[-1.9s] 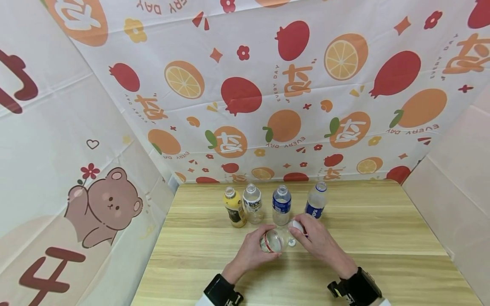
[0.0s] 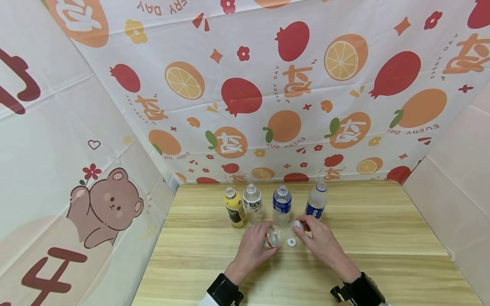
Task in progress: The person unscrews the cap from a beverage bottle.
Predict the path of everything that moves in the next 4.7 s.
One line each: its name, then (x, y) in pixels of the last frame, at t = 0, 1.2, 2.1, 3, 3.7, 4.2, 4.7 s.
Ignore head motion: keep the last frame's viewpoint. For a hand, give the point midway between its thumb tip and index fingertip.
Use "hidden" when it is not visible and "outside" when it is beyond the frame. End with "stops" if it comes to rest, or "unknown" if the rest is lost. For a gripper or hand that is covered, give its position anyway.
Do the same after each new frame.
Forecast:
wide white bottle cap: (298, 226) (297, 229) (298, 227) (308, 227) (335, 234) (338, 239) (338, 242)
right hand: (295, 227) (295, 232) (293, 230) (303, 230) (330, 237) (334, 242) (335, 245)

